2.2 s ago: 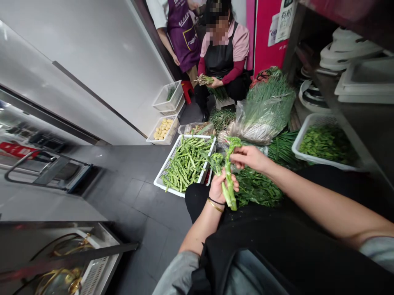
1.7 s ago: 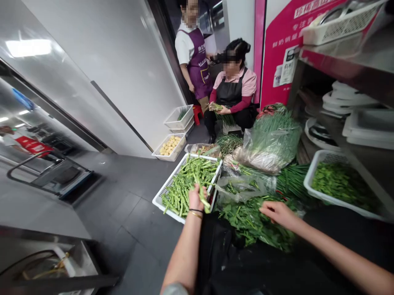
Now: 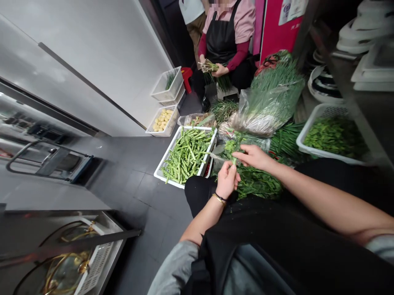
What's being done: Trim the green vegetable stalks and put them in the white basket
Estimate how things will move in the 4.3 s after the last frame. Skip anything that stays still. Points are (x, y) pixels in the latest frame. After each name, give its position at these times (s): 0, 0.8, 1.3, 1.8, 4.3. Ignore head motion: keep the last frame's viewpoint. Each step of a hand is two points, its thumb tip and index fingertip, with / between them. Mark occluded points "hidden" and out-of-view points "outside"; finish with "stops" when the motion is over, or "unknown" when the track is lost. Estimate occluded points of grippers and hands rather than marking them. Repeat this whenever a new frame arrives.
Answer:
green vegetable stalks with florets: (233, 158) (228, 168) (231, 171) hidden hidden
clear plastic bag of leafy stalks: (249, 147) (249, 147) (249, 147) (249, 147) (223, 135)
left hand: (234, 165)/(235, 167) (224, 162)/(228, 166) (229, 165)/(231, 169) unknown
right hand: (235, 155)/(244, 160) (229, 173)/(235, 176) (229, 161)/(234, 167) (257, 168)/(258, 166) (232, 161)/(232, 160)

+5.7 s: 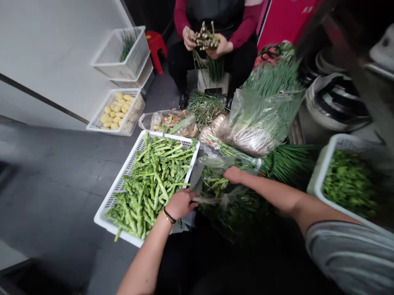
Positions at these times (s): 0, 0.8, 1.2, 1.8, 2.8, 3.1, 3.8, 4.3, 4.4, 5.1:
bunch of leafy green stalks: (215, 182) outside outside (211, 275) (158, 287) (222, 290) outside outside outside (229, 293)
right hand: (230, 180)/(229, 179) (235, 263)/(228, 253) outside outside/(239, 283) outside outside/(256, 276) outside (239, 274)/(251, 271) (239, 279)/(242, 266) outside/(262, 294)

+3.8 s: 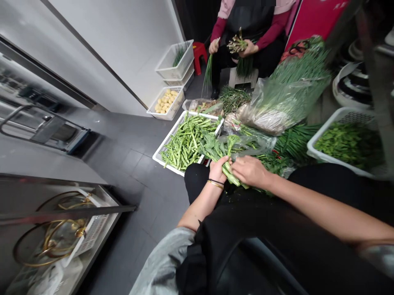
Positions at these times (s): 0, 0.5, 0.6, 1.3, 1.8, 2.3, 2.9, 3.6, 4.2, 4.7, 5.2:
bunch of leafy green stalks: (223, 161) (225, 159) (226, 162) (224, 160) (235, 170) (230, 160) (225, 148) (230, 159) (226, 156) stops
left hand: (229, 155)/(227, 157) (235, 158)/(232, 156) (232, 157)/(230, 157) (236, 159)/(231, 156) (240, 163)/(240, 166) unknown
right hand: (234, 167)/(236, 169) (231, 154)/(238, 160) (230, 156)/(234, 158) (231, 154)/(240, 161) (243, 163)/(245, 171) (258, 183)/(262, 181) (231, 167)/(236, 164) (255, 164)/(265, 164) (235, 153)/(240, 154) (243, 167)/(242, 167) (236, 143)/(242, 151)

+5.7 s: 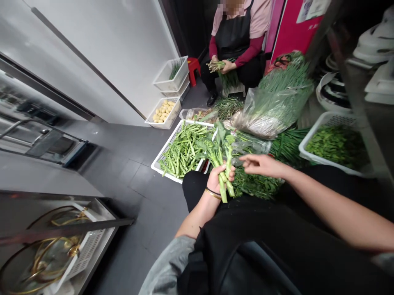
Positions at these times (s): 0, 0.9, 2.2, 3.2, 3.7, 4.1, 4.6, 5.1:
bunch of leafy green stalks: (222, 161) (214, 159) (219, 157) (182, 168) (164, 147) (169, 152) (165, 148) (150, 152)
left hand: (228, 165)/(227, 165) (221, 163)/(220, 162) (227, 171)/(231, 165) (194, 165)/(193, 165) (173, 150)/(173, 151) (172, 155)/(171, 155) (171, 154)/(170, 154) (161, 154)/(161, 155)
right hand: (243, 171)/(239, 166) (243, 185)/(250, 185) (224, 158)/(229, 161) (204, 149)/(205, 146) (183, 155)/(179, 146) (177, 150)/(174, 145) (198, 130)/(196, 125) (190, 140)/(187, 137)

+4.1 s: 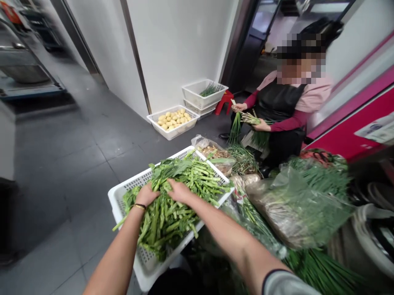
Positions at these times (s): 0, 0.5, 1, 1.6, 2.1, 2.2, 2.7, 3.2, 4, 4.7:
bunch of leafy green stalks: (157, 180) (155, 172) (130, 171) (111, 201) (142, 184) (138, 187) (156, 267) outside outside outside
left hand: (159, 189)/(158, 187) (158, 186)/(157, 185) (144, 185)/(143, 185) (126, 210)/(126, 207) (149, 201)/(147, 198) (144, 204)/(143, 201) outside/(180, 285) outside outside outside
right hand: (171, 191)/(170, 178) (213, 175)/(213, 166) (196, 186)/(194, 177) (162, 174)/(158, 166) (170, 216)/(169, 198) (177, 210)/(175, 195) (195, 241)/(193, 215) outside outside outside

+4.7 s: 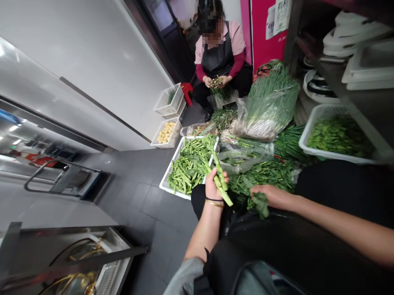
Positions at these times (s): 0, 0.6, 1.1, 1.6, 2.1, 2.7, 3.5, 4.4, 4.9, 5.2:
bunch of leafy green stalks: (215, 172) (213, 173) (227, 172) (227, 174) (228, 174) (226, 174) (218, 176) (220, 175) (217, 171) (172, 163)
left hand: (218, 168)/(221, 171) (226, 174)/(218, 167) (238, 179)/(234, 169) (233, 181)/(236, 172) (240, 184)/(237, 177) (235, 177)/(232, 172) (221, 173)/(221, 169) (222, 178)/(228, 172) (217, 168)/(219, 166) (183, 164)/(180, 164)
right hand: (253, 195)/(257, 196) (233, 165)/(242, 163) (239, 162)/(244, 167) (233, 156)/(238, 163) (232, 157)/(241, 160) (244, 178)/(250, 177) (229, 176)/(227, 177) (226, 156)/(227, 156) (241, 145)/(248, 147) unknown

